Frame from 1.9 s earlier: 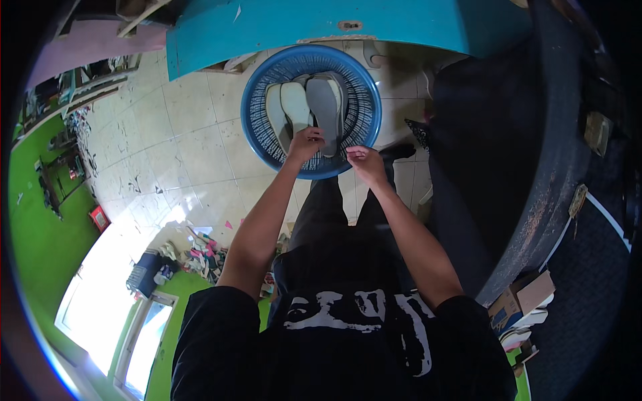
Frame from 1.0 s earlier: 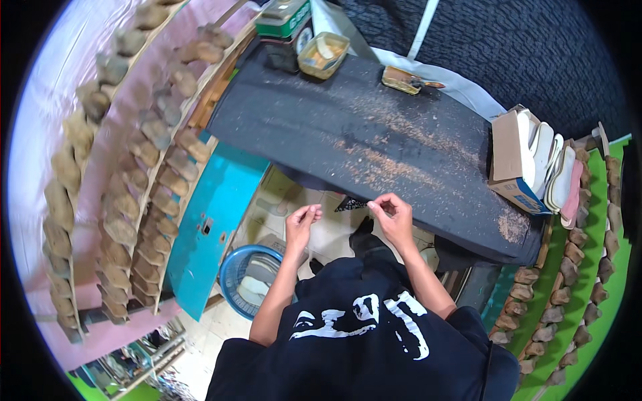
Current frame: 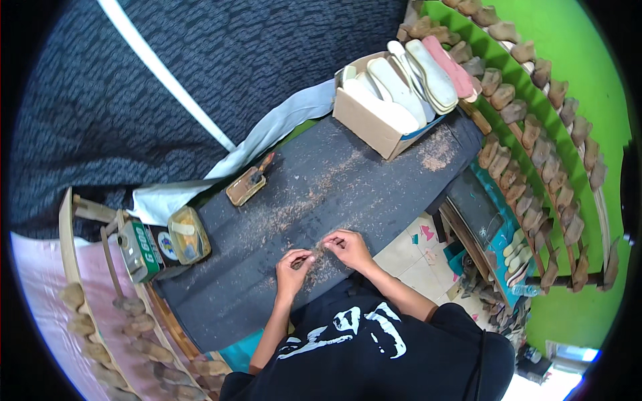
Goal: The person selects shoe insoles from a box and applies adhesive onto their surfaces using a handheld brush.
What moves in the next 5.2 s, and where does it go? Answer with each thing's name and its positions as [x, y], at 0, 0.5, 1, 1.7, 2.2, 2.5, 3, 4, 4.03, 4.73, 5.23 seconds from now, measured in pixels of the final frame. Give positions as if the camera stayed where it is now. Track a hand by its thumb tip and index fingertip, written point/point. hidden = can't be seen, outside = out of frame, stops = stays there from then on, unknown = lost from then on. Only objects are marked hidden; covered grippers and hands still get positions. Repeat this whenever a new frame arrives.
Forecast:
white insole with brown underside: [380, 107] [380, 107] [386, 111] [370, 110] [317, 203] [302, 244] [284, 268] [299, 244] stops
glue brush with red-brown handle: [262, 167] [262, 167] [262, 167] [262, 167] [262, 167] [262, 167] [262, 167] [262, 167] [262, 167] [268, 170] [316, 228]
left hand: [312, 259]/[309, 255] [355, 197]/[351, 191] [355, 105]/[350, 88] [319, 118]/[318, 111] [301, 251]/[294, 245] [303, 279]/[289, 269] [276, 271]/[274, 262] [253, 245]/[247, 237] [252, 243]/[247, 233] [256, 225]/[243, 209] [294, 272]/[271, 248]
right hand: [325, 246]/[325, 242] [381, 190]/[382, 186] [408, 135]/[412, 123] [407, 138]/[407, 125] [350, 192]/[346, 179] [314, 241]/[318, 214] [316, 278]/[300, 263] [286, 183]/[284, 172] [282, 179]/[281, 169] [261, 174]/[260, 168] [310, 233]/[313, 224]

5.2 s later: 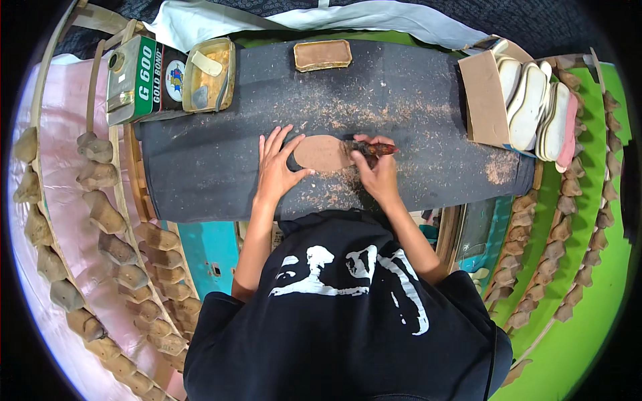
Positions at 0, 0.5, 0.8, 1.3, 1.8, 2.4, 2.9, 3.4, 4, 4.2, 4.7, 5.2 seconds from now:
glue brush with red-brown handle: [369, 148] [422, 130] [407, 127] [402, 135] [387, 147] [370, 148] [364, 151] [365, 143] [403, 128] [420, 136] [369, 142] [339, 157]
right hand: [362, 151]/[371, 144] [403, 133]/[415, 127] [395, 134]/[406, 125] [389, 142]/[397, 133] [372, 149]/[384, 144] [359, 153]/[368, 149] [358, 154]/[368, 148] [364, 142]/[370, 138] [394, 130]/[403, 129] [399, 135]/[408, 135] [355, 147]/[364, 146] [329, 160]/[337, 157]

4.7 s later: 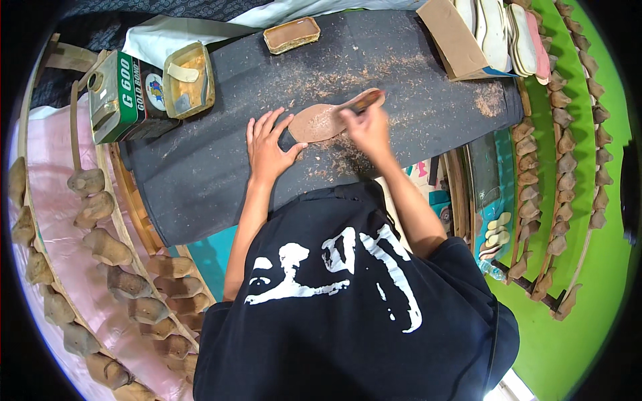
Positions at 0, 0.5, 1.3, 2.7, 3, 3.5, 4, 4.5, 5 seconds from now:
white insole with brown underside: [332, 119] [332, 115] [334, 117] [344, 109] [353, 102] [337, 108] [336, 108] [338, 108] [342, 108]
glue brush with red-brown handle: [359, 105] [335, 125] [367, 103] [303, 109] [309, 99] [296, 129] [307, 122] [303, 120] [313, 110]
right hand: [347, 111]/[356, 109] [326, 129]/[333, 124] [350, 109]/[363, 112] [305, 110]/[310, 97] [306, 109]/[312, 97] [304, 133]/[304, 123] [312, 133]/[312, 117] [306, 127]/[309, 112] [310, 115]/[315, 107]

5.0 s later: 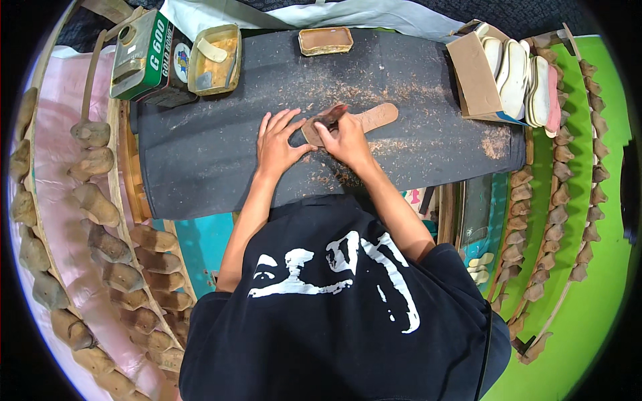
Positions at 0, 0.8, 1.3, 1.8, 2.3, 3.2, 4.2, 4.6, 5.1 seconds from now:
white insole with brown underside: [355, 121] [348, 128] [348, 128] [350, 129] [353, 137] [326, 266] [316, 302] [295, 292] [295, 290]
glue brush with red-brown handle: [330, 117] [366, 28] [358, 39] stops
left hand: [314, 150]/[303, 121] [318, 90]/[299, 68] [315, 79]/[294, 57] [296, 143]/[286, 133] [297, 172]/[291, 168] [296, 289]/[291, 271] [307, 302]/[299, 300] [300, 293]/[290, 290] [301, 294]/[293, 290]
right hand: [324, 122]/[330, 115] [354, 37]/[362, 34] [347, 54]/[355, 54] [390, 124]/[390, 117] [384, 129]/[388, 128] [354, 225]/[354, 224] [343, 295]/[340, 289] [320, 287]/[314, 284] [322, 286]/[315, 284]

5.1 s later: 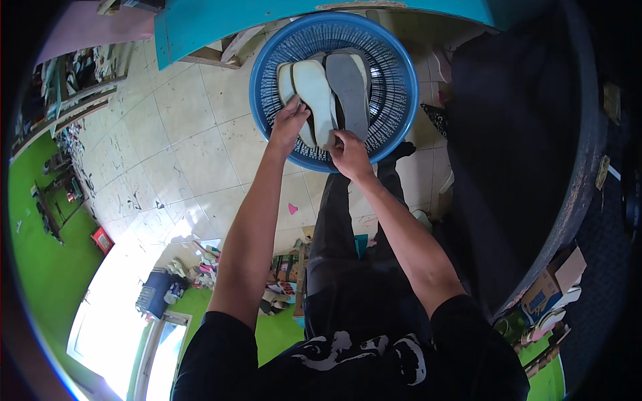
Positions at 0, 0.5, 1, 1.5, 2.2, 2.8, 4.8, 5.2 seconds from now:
pink insole: [542, 331] [542, 331] [542, 331] [542, 331] [542, 331] [542, 331] [578, 227] [582, 169]
left hand: [310, 112]/[300, 96] [348, 131]/[338, 106] [488, 204]/[487, 195] [547, 211]/[545, 206] [567, 255]/[565, 254] [555, 312]/[555, 311] [567, 225]/[570, 215] [582, 166]/[578, 160]
right hand: [333, 147]/[333, 134] [370, 170]/[368, 162] [499, 217]/[499, 214] [556, 232]/[551, 226] [556, 268]/[554, 262] [539, 313]/[537, 315] [575, 232]/[579, 230] [572, 180]/[568, 173]

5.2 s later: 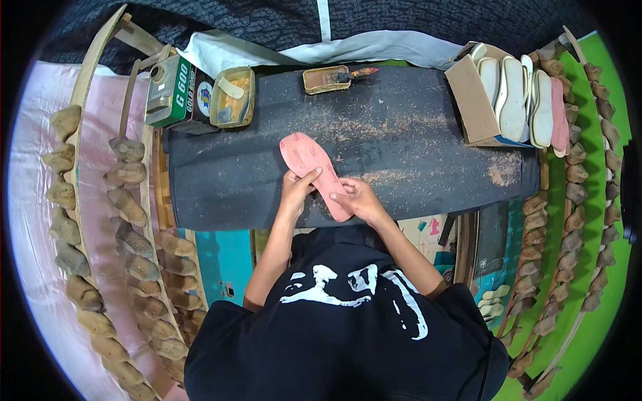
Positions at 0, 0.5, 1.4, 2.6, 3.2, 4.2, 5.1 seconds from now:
pink insole: [318, 174] [342, 158] [345, 162] [342, 164] [349, 160] [343, 157] [344, 155]
glue brush with red-brown handle: [355, 74] [355, 74] [353, 77] [374, 145] [402, 141] [377, 148] [370, 135]
left hand: [317, 170]/[316, 163] [305, 165]/[303, 163] [320, 128]/[301, 99] [315, 189]/[305, 161] [323, 186]/[309, 162] stops
right hand: [331, 194]/[332, 181] [383, 156]/[384, 145] [353, 82]/[359, 77] [364, 151]/[370, 147] [395, 143]/[405, 140] [369, 149]/[378, 149] [373, 135]/[379, 130]

